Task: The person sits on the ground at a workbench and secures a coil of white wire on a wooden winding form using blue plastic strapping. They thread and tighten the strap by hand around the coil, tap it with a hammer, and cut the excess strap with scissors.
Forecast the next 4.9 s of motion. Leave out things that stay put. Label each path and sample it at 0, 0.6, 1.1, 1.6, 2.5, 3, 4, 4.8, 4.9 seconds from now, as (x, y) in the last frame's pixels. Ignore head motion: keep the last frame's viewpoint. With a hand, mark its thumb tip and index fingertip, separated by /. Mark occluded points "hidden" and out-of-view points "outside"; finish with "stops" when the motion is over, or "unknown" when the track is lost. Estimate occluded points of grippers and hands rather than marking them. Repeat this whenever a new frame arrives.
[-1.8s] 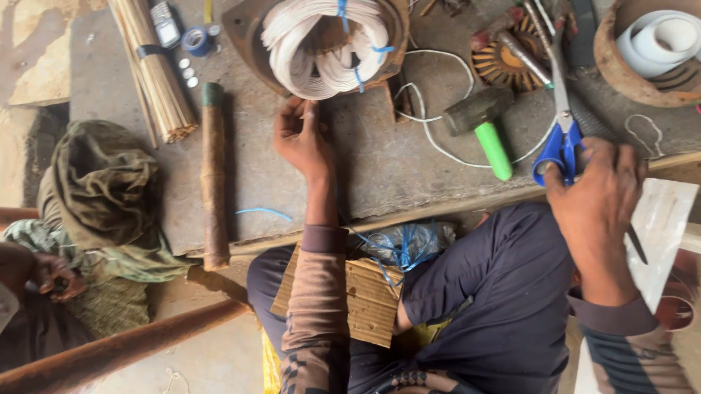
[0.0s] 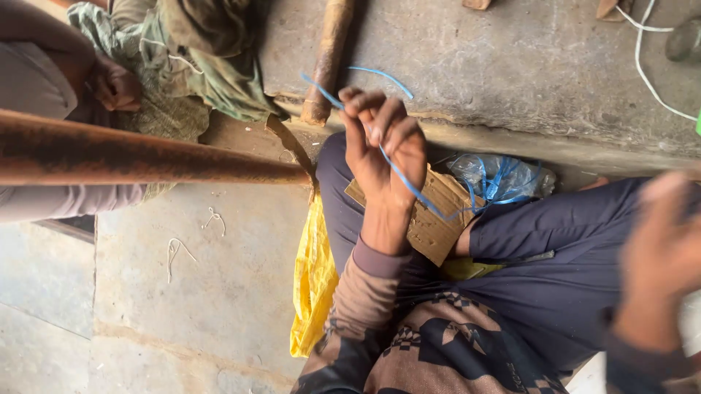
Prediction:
long blue plastic strap: (403, 181) (379, 119) (459, 192) (459, 185) (403, 182) (421, 172) (432, 197) (430, 184) (428, 184)
small white plastic piece: hidden hidden hidden hidden hidden outside (530, 215) (514, 227) (500, 218)
left hand: (341, 117)/(346, 102) (398, 132)/(389, 140) (441, 173)/(432, 174) (466, 201)/(464, 199) (408, 210)/(412, 204) (434, 194)/(431, 199) (509, 210)/(503, 230) (494, 217)/(501, 224) (491, 218)/(496, 227)

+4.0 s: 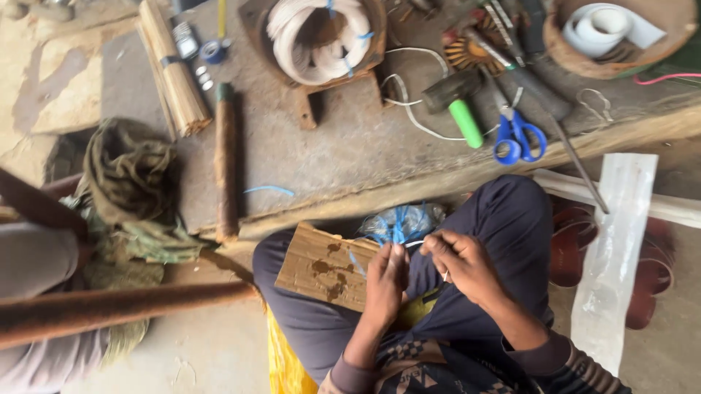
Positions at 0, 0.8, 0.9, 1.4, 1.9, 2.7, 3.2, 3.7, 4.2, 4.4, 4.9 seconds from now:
long blue plastic strap: (357, 263) (343, 256) (341, 256) (332, 324) (387, 361) (317, 344) hidden hidden hidden hidden hidden
stained cardboard piece: (332, 269) (332, 269) (332, 269) (332, 269) (332, 269) (332, 269) (332, 269) (332, 269) (332, 269) (327, 253) (275, 287)
small white plastic piece: (417, 244) (404, 258) (394, 255) (433, 284) (461, 314) (505, 359) hidden hidden hidden (317, 263) (336, 292)
left hand: (400, 247)/(407, 264) (388, 256)/(399, 260) (386, 258)/(397, 264) (342, 383)/(341, 373) outside (248, 340)/(265, 354) unknown
right hand: (429, 245)/(424, 256) (403, 256)/(406, 261) (398, 259)/(401, 255) (428, 264)/(424, 265) outside (493, 350)/(489, 360) outside (333, 393)/(335, 381) (300, 365)/(299, 355) (308, 261)/(309, 254) (339, 295)/(330, 281)

